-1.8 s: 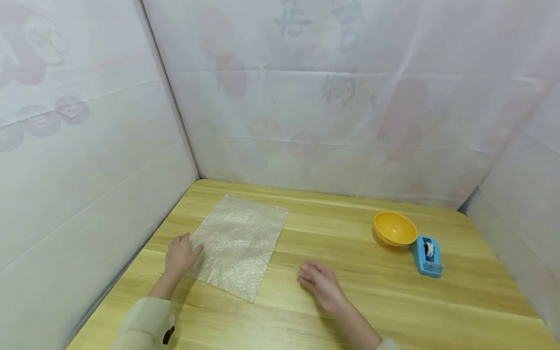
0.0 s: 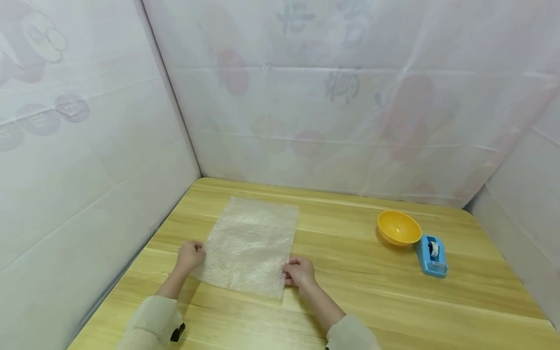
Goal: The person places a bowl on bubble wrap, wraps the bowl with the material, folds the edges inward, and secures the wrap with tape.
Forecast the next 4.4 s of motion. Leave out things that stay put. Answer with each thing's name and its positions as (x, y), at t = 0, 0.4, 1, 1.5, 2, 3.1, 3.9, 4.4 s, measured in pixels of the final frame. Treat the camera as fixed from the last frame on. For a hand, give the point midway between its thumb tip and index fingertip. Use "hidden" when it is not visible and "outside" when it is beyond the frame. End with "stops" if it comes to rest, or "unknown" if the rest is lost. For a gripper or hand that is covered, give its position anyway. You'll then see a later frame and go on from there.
clear bubble wrap sheet: (252, 243) (261, 245) (278, 249) (290, 253) (309, 256) (322, 260) stops
left hand: (201, 254) (214, 257) (231, 262) (244, 264) (264, 268) (284, 235) stops
right hand: (287, 270) (300, 272) (321, 279) (337, 284) (359, 290) (375, 296) (374, 295) (384, 285)

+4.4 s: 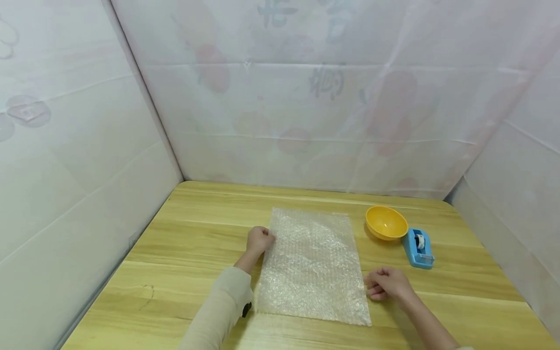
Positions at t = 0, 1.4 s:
right hand: (375, 281) (406, 238)

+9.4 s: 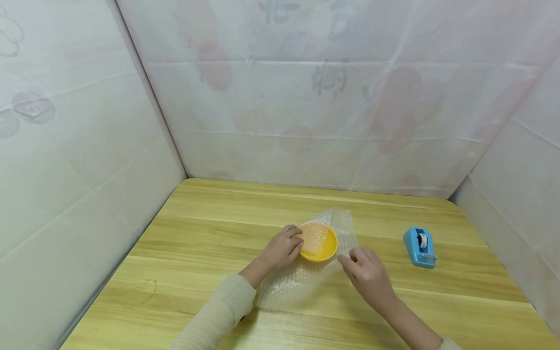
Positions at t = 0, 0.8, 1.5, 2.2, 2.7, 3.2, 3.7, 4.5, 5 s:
clear bubble wrap sheet: (314, 259) (311, 253) (312, 251) (311, 250) (311, 250) (310, 250) (311, 249) (313, 243) (316, 242)
left hand: (307, 246) (306, 247) (305, 246) (282, 253) (274, 267) (272, 269) (276, 271) (287, 251) (290, 247)
right hand: (346, 263) (323, 230) (314, 257) (310, 258) stops

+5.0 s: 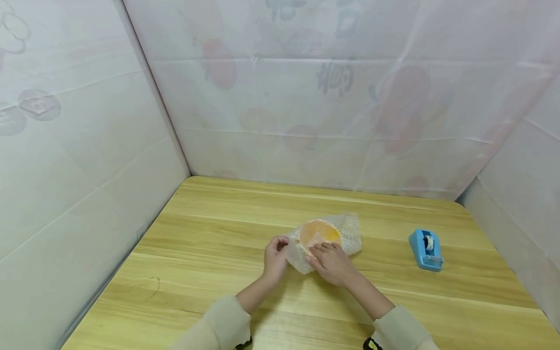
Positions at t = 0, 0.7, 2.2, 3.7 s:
left hand: (294, 247) (297, 236) (311, 240) (329, 250)
right hand: (312, 256) (320, 265) (325, 248) (333, 240)

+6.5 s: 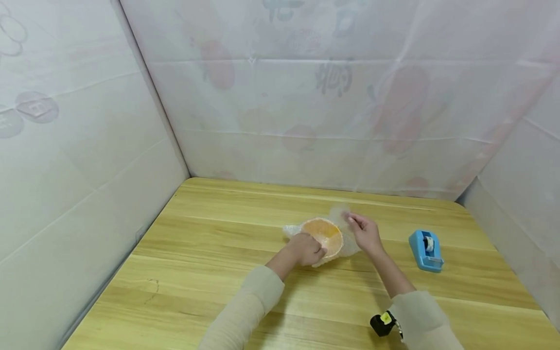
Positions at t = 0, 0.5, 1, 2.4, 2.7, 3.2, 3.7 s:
left hand: (322, 258) (327, 253) (332, 248) (331, 250) (332, 254) (330, 256) (327, 258)
right hand: (353, 218) (333, 234) (327, 246) (328, 251) (330, 252) (332, 249) (342, 241)

